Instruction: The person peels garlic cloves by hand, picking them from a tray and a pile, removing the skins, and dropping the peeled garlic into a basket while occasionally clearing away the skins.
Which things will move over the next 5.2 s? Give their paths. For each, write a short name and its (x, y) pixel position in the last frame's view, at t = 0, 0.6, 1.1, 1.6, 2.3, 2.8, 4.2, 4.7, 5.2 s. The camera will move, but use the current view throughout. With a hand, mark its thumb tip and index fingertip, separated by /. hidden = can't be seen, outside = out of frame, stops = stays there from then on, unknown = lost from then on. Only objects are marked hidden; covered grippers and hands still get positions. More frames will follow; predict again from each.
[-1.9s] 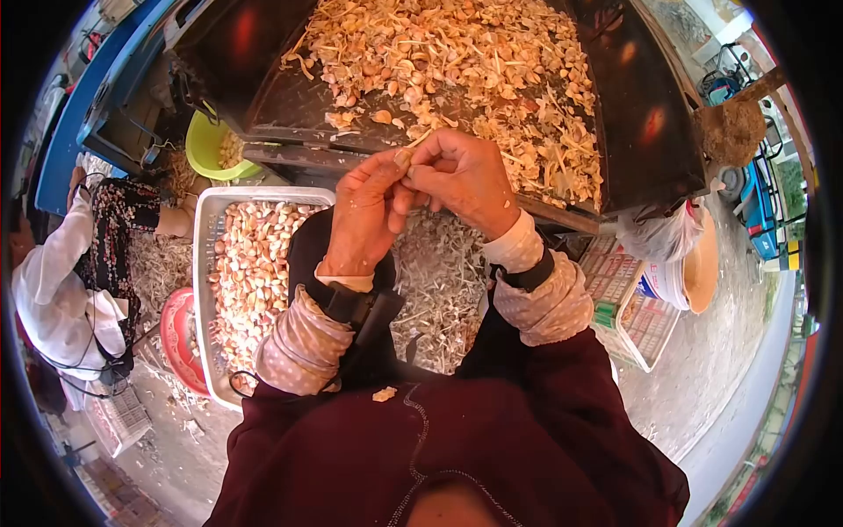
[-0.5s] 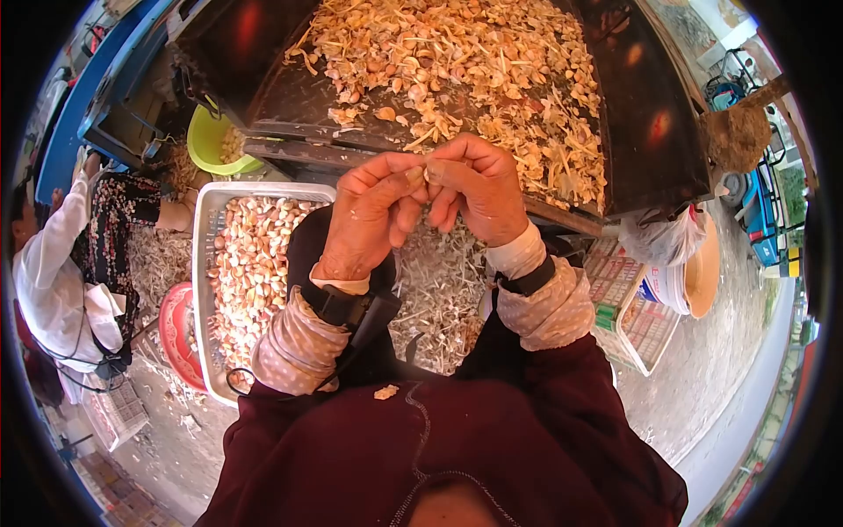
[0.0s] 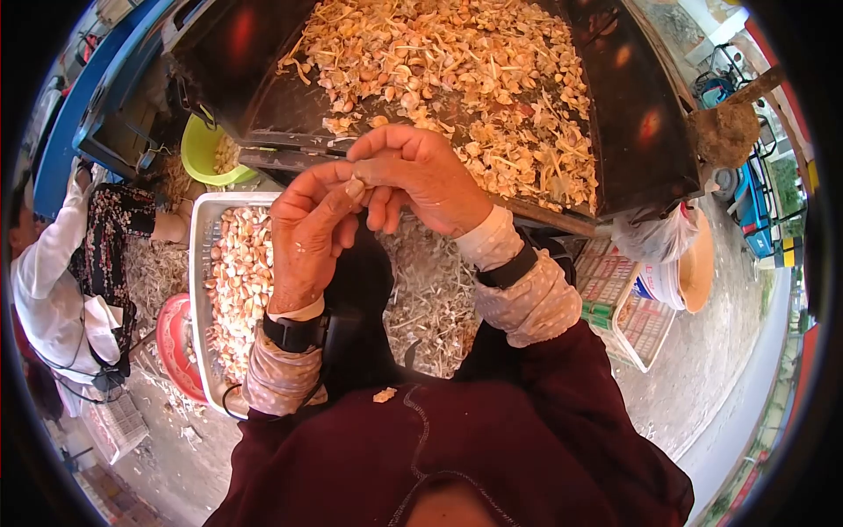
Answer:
tan garlic clove: hidden hidden (401, 95) (418, 129) (420, 137) (436, 143) hidden hidden (399, 163)
left hand: (346, 182)/(355, 175) (240, 270)/(245, 262) (334, 152)/(339, 132) (413, 125)/(425, 130) (412, 128)/(417, 135) (428, 127)/(447, 143) (411, 160)/(417, 152) (400, 141)/(412, 139) (392, 131)/(418, 138)
right hand: (364, 162)/(356, 166) (372, 113)/(378, 102) (407, 90)/(398, 91) (423, 134)/(418, 131) (433, 139)/(423, 138) (439, 147)/(421, 142) (306, 164)/(302, 144) (433, 101)/(436, 98) (393, 90)/(377, 85)

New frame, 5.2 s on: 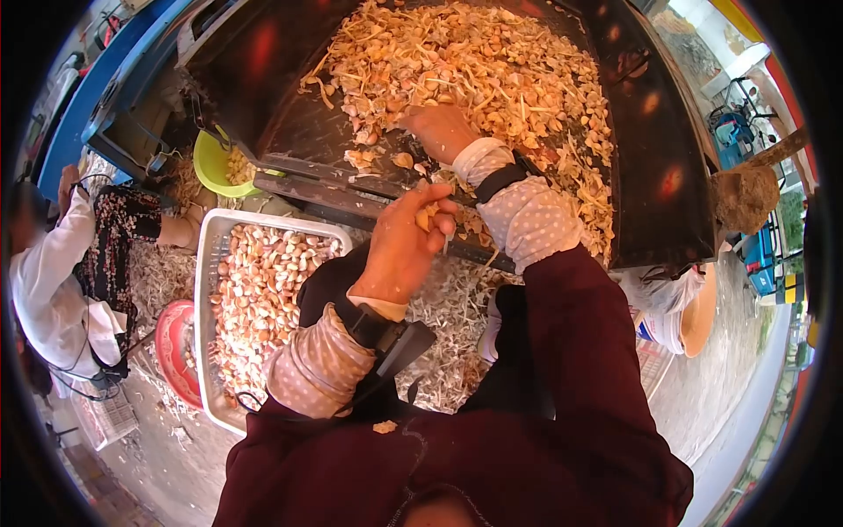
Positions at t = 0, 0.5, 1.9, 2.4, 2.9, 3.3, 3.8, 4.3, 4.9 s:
tan garlic clove: (425, 217) hidden hidden hidden hidden (469, 237) (440, 225) hidden hidden
papery garlic clove: hidden (456, 153) hidden (525, 250) (513, 236) hidden hidden hidden hidden
slender garlic clove: hidden hidden hidden hidden hidden hidden hidden (469, 166) (484, 197)
left hand: (421, 183)/(446, 192) (427, 179)/(430, 154) (560, 430)/(600, 413) (512, 242)/(522, 239) (510, 231)/(519, 238) (466, 193)/(489, 212) (441, 185)/(458, 199) (444, 184)/(452, 172) (477, 197)/(477, 193)
right hand: (421, 128)/(404, 121) (470, 145)/(463, 144) (621, 408)/(620, 396) (525, 259)/(526, 245) (517, 248)/(525, 243) (492, 234)/(493, 218) (448, 126)/(443, 121) (482, 163)/(471, 160) (497, 197)/(480, 184)

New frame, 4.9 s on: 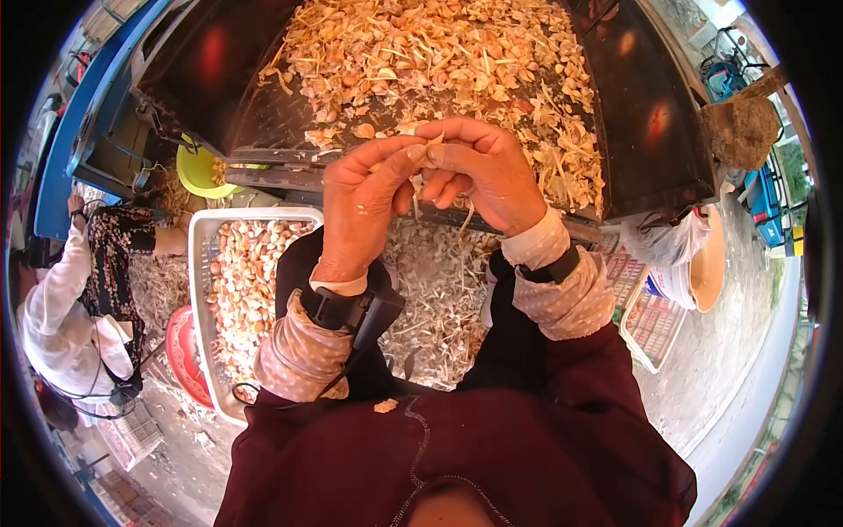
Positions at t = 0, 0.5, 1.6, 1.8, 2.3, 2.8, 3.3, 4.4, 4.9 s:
tan garlic clove: hidden hidden (396, 198) (395, 195) (396, 190) (412, 193) (404, 191) hidden (390, 189)
orange garlic clove: hidden hidden hidden hidden hidden hidden hidden (436, 169) (546, 414)
left hand: (417, 149)/(423, 146) (411, 155)/(421, 160) (392, 159)/(414, 159) (399, 159)/(417, 157) (390, 153)/(413, 154) (405, 153)/(433, 160) (402, 156)/(421, 158) (428, 167)/(429, 167) (392, 150)/(404, 149)
right hand: (440, 146)/(424, 136) (427, 169)/(419, 156) (462, 103)/(455, 94) (423, 79)/(423, 73) (464, 116)/(460, 109) (465, 86)/(462, 79) (452, 98)/(461, 97) (455, 156)/(441, 154) (549, 342)/(516, 297)

